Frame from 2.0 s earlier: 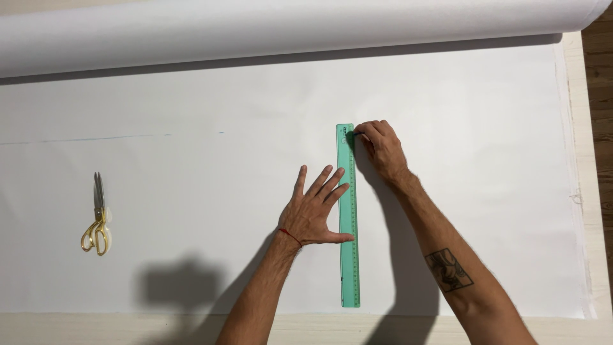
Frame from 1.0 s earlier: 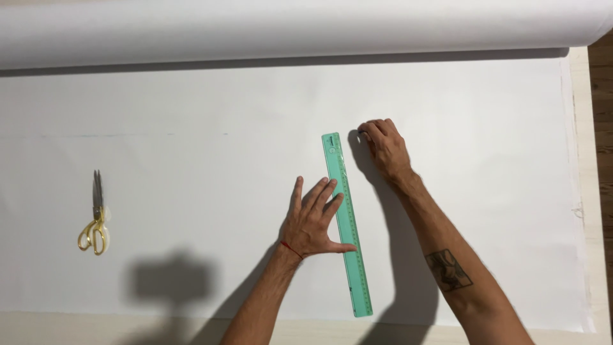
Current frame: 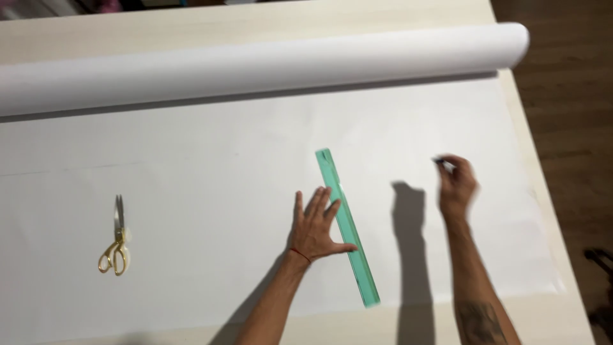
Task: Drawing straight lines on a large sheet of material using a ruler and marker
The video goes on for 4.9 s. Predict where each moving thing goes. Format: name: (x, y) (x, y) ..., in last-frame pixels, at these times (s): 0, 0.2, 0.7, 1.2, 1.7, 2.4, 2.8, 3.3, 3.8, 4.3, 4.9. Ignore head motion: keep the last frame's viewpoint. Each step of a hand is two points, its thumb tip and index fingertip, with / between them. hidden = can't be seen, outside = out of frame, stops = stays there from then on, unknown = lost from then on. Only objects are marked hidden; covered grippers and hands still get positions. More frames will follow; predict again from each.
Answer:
green plastic ruler: (347, 225) (356, 246) (458, 246) (485, 221) (482, 218) (486, 216) (487, 218) (485, 216) (486, 216) (485, 212) (486, 211)
small blue marking chalk: (440, 161) (503, 298) outside hidden hidden (515, 296) (509, 175) (474, 142) stops
left hand: (360, 251)/(339, 201) (364, 279)/(349, 225) (462, 281)/(453, 224) (493, 259)/(479, 205) (502, 258)/(478, 205) (500, 256)/(479, 203) (501, 257)/(481, 204) (499, 255)/(480, 203) (499, 252)/(480, 202) (498, 247)/(478, 198) (500, 245)/(479, 197)
right hand: (438, 163)/(444, 157) (500, 299)/(503, 296) outside (519, 335)/(508, 330) (518, 332)/(510, 330) (520, 307)/(519, 307) (511, 176)/(512, 170) (475, 144)/(474, 142) stops

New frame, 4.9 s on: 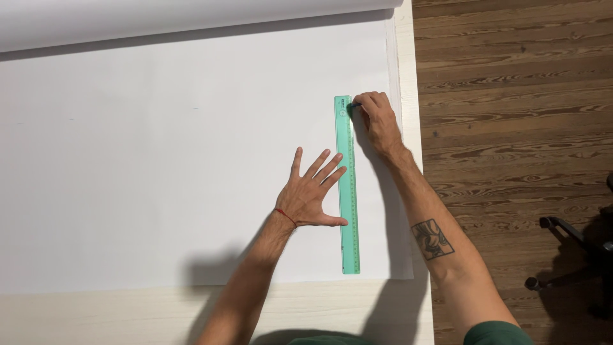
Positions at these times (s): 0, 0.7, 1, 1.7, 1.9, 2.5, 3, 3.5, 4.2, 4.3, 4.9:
green plastic ruler: (347, 185) (342, 188) (336, 194) (335, 196) (332, 200) (208, 217) (123, 157) (99, 126) (91, 124) stops
small blue marking chalk: (355, 104) (353, 95) (348, 97) (355, 93) (365, 92) hidden hidden (168, 145) (153, 130) (124, 120) (89, 113)
left hand: (351, 224)/(345, 168) (348, 226)/(337, 170) (347, 232)/(330, 178) (347, 232)/(328, 177) (343, 235)/(323, 183) (214, 244)/(191, 220) (123, 200)/(112, 167) (99, 173)/(86, 135) (97, 171)/(78, 132) (97, 171)/(78, 132) (90, 171)/(78, 139)
right hand: (357, 108)/(353, 104) (357, 98)/(352, 94) (352, 97)/(349, 95) (356, 94)/(354, 92) (364, 91)/(362, 87) (284, 245)/(278, 240) (193, 174)/(189, 169) (167, 148)/(164, 143) (158, 135)/(150, 130) (128, 124)/(119, 119) (91, 114)/(91, 112)

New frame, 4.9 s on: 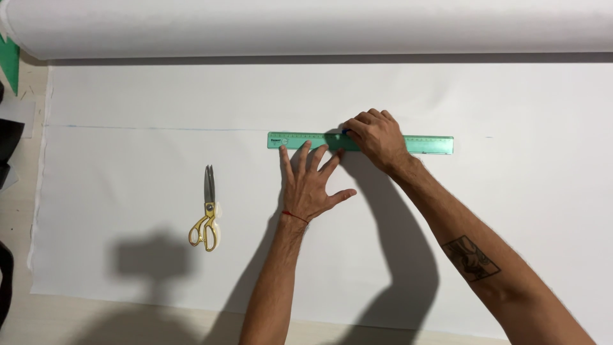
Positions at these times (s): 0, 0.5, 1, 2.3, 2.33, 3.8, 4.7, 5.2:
green plastic ruler: (360, 143) (360, 143) (360, 143) (418, 148) stops
small blue marking chalk: (346, 130) (315, 130) (376, 96) (494, 136) (493, 136) (486, 136) (412, 133) (348, 119)
left hand: (357, 194)/(338, 157) (352, 194)/(327, 174) (357, 193)/(342, 151) (409, 201)/(398, 156) (409, 201)/(398, 156) (412, 201)/(398, 155) (413, 202)/(398, 154) (405, 201)/(387, 183)
right hand: (348, 132)/(348, 129) (314, 131)/(312, 125) (369, 102)/(376, 90) (497, 138)/(498, 132) (496, 138)/(497, 132) (488, 139)/(488, 135) (412, 136)/(410, 133) (349, 120)/(346, 112)

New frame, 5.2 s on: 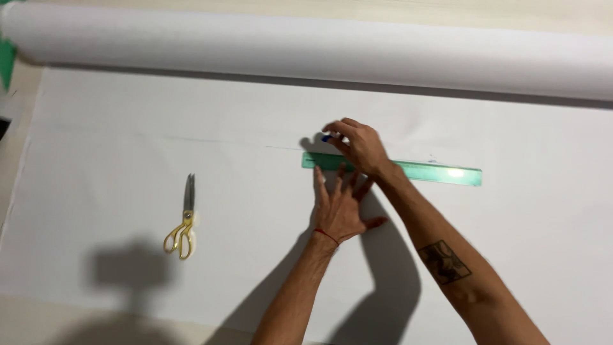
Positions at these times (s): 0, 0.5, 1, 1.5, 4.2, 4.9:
green plastic ruler: (391, 169) (389, 171) (390, 169) (387, 170) (508, 234) (508, 234)
small blue marking chalk: (328, 138) (322, 148) (439, 159) (392, 155) outside outside
left hand: (377, 220)/(362, 202) (368, 219)/(356, 205) (384, 223)/(373, 175) (385, 223)/(373, 177) unknown
right hand: (329, 139)/(326, 132) (324, 152)/(323, 150) (443, 165)/(439, 164) (397, 160)/(393, 159) outside outside

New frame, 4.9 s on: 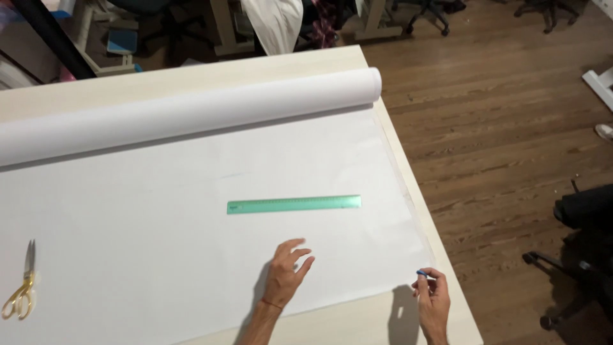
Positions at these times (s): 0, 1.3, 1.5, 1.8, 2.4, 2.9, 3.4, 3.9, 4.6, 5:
green plastic ruler: (294, 204) (294, 185) (298, 173) (301, 168) (303, 166) (303, 167) (302, 164) stops
small blue marking chalk: (421, 273) (347, 195) (354, 183) (356, 179) (357, 177) (357, 177) (323, 166) (313, 171) (248, 173) (291, 165)
left hand: (310, 257)/(308, 250) (297, 220)/(283, 193) (302, 208)/(288, 182) (305, 202)/(291, 177) (309, 202)/(293, 177) (309, 203)/(293, 176) (309, 202)/(293, 176) (308, 202)/(293, 176) (285, 196)/(280, 190) (305, 195)/(288, 182)
right hand: (419, 274)/(420, 269) (350, 198)/(345, 195) (353, 186)/(351, 183) (356, 182)/(354, 179) (357, 180)/(355, 177) (358, 180)/(356, 177) (327, 169)/(322, 163) (316, 174)/(311, 169) (249, 171)/(249, 171) (256, 169)/(258, 171)

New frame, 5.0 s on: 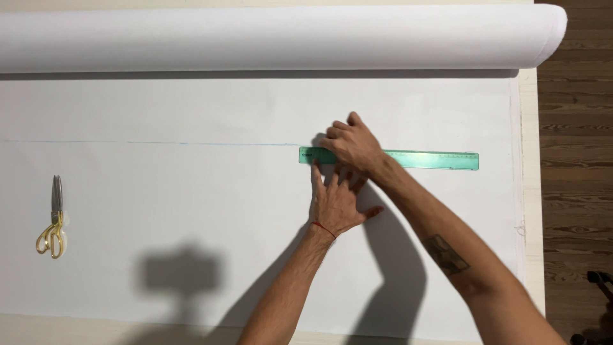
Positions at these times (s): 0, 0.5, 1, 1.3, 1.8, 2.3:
green plastic ruler: (389, 158) (387, 157) (395, 162) (452, 168) (456, 159) (456, 159)
small blue marking chalk: (370, 146) (449, 147) (525, 137) (495, 147) (469, 148) (473, 148)
left hand: (386, 207)/(364, 175) (385, 210)/(372, 166) (395, 217)/(380, 172) (451, 220)/(433, 175) (456, 212)/(439, 168) (456, 213)/(438, 168)
right hand: (322, 143)/(325, 145) (458, 150)/(451, 149) (524, 139)/(523, 132) (496, 148)/(495, 144) (472, 146)/(473, 149) (478, 147)/(478, 150)

